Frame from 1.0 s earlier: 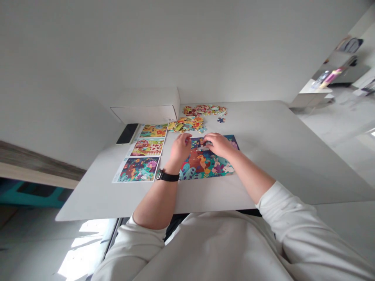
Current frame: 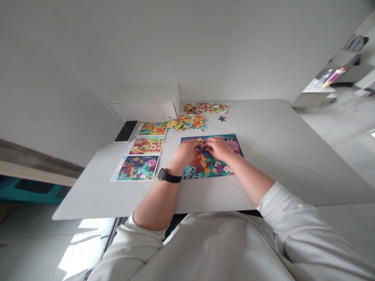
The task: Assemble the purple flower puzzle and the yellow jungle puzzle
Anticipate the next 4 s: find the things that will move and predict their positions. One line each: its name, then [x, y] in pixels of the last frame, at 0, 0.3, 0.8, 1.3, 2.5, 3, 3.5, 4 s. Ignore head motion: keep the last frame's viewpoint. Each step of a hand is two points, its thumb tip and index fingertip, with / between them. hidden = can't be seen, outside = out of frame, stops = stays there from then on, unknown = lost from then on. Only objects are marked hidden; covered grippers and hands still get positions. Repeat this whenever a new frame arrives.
dark puzzle piece with orange markings: [199, 145] [200, 145] [200, 146] [201, 145] [204, 146] [216, 139] [213, 143] [211, 146]
left hand: [192, 149]/[201, 145] [195, 153]/[203, 148] [196, 151]/[201, 148] [195, 150]/[199, 148] [196, 151]/[201, 142] [199, 149]/[201, 140] [206, 156]/[209, 148] [207, 157]/[210, 148]
right hand: [206, 148]/[201, 147] [205, 150]/[201, 149] [205, 152]/[201, 149] [205, 152]/[200, 148] [207, 148]/[205, 147] [220, 138]/[218, 138] [217, 145]/[216, 144] [216, 144]/[214, 145]

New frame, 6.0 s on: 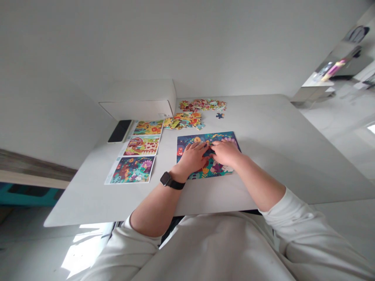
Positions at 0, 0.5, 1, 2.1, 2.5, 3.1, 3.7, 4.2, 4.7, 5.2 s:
dark purple puzzle piece: [220, 116] [220, 116] [220, 116] [215, 123] [204, 137] [203, 138] [203, 137] [201, 142] [198, 146] [198, 147]
left hand: [206, 157]/[211, 147] [207, 156]/[210, 147] [208, 147]/[207, 148] [175, 123]/[183, 137] [199, 134]/[196, 138] [201, 139]/[196, 136] [193, 135]/[192, 131] [185, 146]/[191, 138] [186, 151]/[196, 146] [188, 152]/[197, 147]
right hand: [211, 155]/[211, 152] [212, 154]/[211, 152] [221, 123]/[219, 123] [217, 122]/[218, 120] [208, 138]/[208, 134] [207, 138]/[208, 132] [208, 142]/[206, 139] [207, 145]/[204, 143] [206, 147]/[201, 146] [204, 147]/[200, 145]

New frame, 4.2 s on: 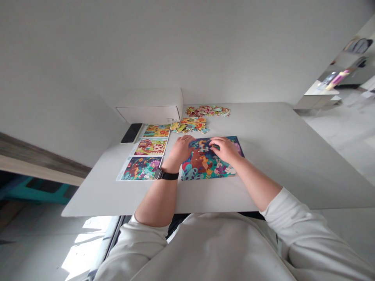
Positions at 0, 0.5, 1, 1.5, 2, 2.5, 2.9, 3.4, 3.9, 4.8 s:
left hand: [191, 148]/[196, 141] [191, 153]/[201, 149] [193, 154]/[202, 150] [192, 155]/[201, 150] [199, 157]/[206, 152] [201, 157]/[206, 152] [201, 158]/[205, 154] [201, 157]/[206, 146] [197, 162]/[195, 147] [190, 177]/[188, 159]
right hand: [211, 148]/[208, 146] [210, 150]/[206, 149] [209, 150]/[205, 148] [208, 150]/[204, 149] [208, 152]/[204, 151] [209, 152]/[204, 152] [206, 157]/[203, 153] [205, 157]/[203, 148] [218, 149]/[224, 140] [233, 170]/[235, 156]

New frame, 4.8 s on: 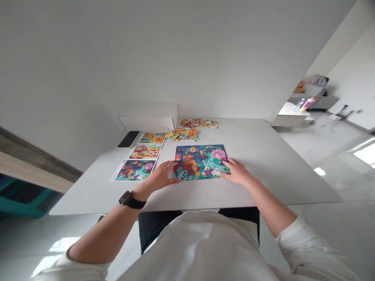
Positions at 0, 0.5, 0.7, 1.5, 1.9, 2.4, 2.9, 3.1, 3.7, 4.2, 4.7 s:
purple flower puzzle: [201, 162] [217, 160] [232, 156] [242, 133] [241, 129] stops
pile of yellow jungle puzzle pieces: [183, 135] [183, 135] [183, 135] [183, 135] [183, 135] [183, 135] [183, 135] [183, 135] [179, 136] [187, 137] [197, 137]
left hand: [180, 180]/[179, 164] [194, 180]/[197, 167] [209, 173]/[213, 164] [227, 144]/[228, 140] [228, 139]/[227, 136] [228, 140]/[228, 136] [190, 136]/[189, 131] [175, 141]/[174, 132] [174, 143]/[176, 135] [182, 144]/[186, 137] [193, 143]/[193, 133]
right hand: [220, 175]/[221, 162] [242, 174]/[240, 165] [257, 169]/[255, 162] [261, 143]/[262, 140] [260, 137]/[264, 134] [262, 138]/[263, 134] [229, 136]/[227, 130] [207, 139]/[206, 131] [183, 144]/[181, 132] [192, 145]/[190, 135] [211, 143]/[208, 132]

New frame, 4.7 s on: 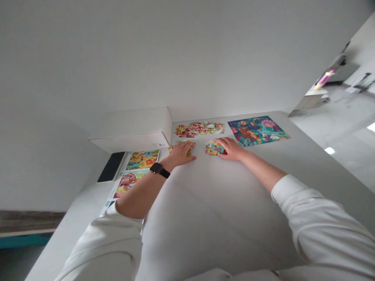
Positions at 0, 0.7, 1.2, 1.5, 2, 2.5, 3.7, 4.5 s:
yellow-green puzzle piece: hidden hidden hidden hidden hidden hidden [209, 185] [211, 194]
left hand: [195, 157]/[194, 143] [199, 157]/[197, 145] [185, 164]/[186, 150] [191, 166]/[190, 148] [194, 155]/[190, 142] [197, 155]/[195, 142] [210, 185]/[202, 184] [205, 189]/[201, 192]
right hand: [218, 155]/[213, 140] [210, 156]/[205, 145] [220, 156]/[216, 143] [217, 161]/[213, 148] [216, 164]/[210, 157] [218, 160]/[214, 155] [211, 181]/[213, 179] [210, 186]/[212, 181]

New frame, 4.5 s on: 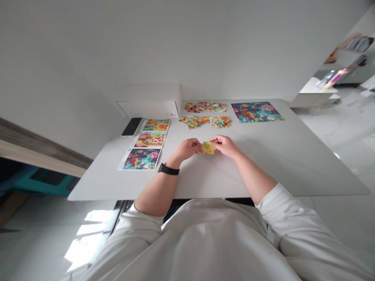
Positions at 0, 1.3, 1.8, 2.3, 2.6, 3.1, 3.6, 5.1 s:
yellow-green puzzle piece: [208, 148] [208, 155] stops
orange-yellow puzzle piece: hidden hidden hidden hidden [229, 120] [228, 119] [216, 129] [207, 137]
left hand: [203, 146]/[200, 149] [206, 158]/[208, 146] [189, 128]/[188, 145] [192, 131]/[194, 137] [194, 132]/[196, 137] [196, 134]/[197, 137] [202, 136]/[199, 139] [204, 137]/[201, 142]
right hand: [208, 144]/[210, 144] [210, 153]/[209, 151] [212, 146]/[212, 148] [232, 123]/[232, 122] [227, 121]/[229, 118] [230, 120]/[231, 121] [216, 130]/[221, 132] [210, 137]/[213, 141]

